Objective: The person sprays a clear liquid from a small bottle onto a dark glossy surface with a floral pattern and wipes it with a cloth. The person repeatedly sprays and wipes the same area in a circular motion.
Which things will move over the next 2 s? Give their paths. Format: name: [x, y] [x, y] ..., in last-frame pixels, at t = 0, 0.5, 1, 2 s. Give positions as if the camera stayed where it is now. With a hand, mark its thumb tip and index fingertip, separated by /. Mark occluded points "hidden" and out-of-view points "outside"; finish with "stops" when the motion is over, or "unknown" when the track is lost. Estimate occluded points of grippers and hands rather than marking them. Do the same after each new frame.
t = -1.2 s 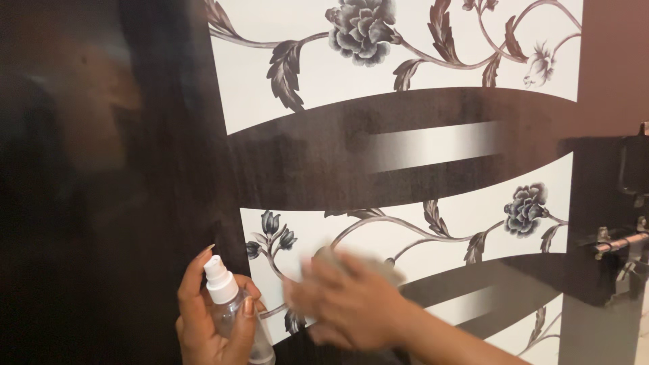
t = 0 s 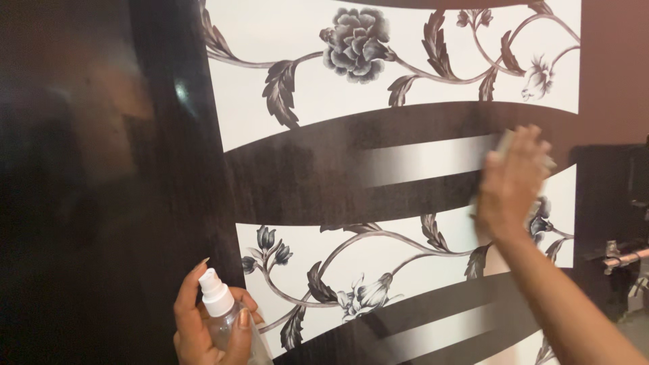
grey-green cleaning cloth: [509, 174] [335, 273] [492, 149] [436, 233]
right hand: [490, 152]/[521, 123] [284, 338]/[253, 297] [478, 130]/[506, 100] [403, 267]/[406, 221]

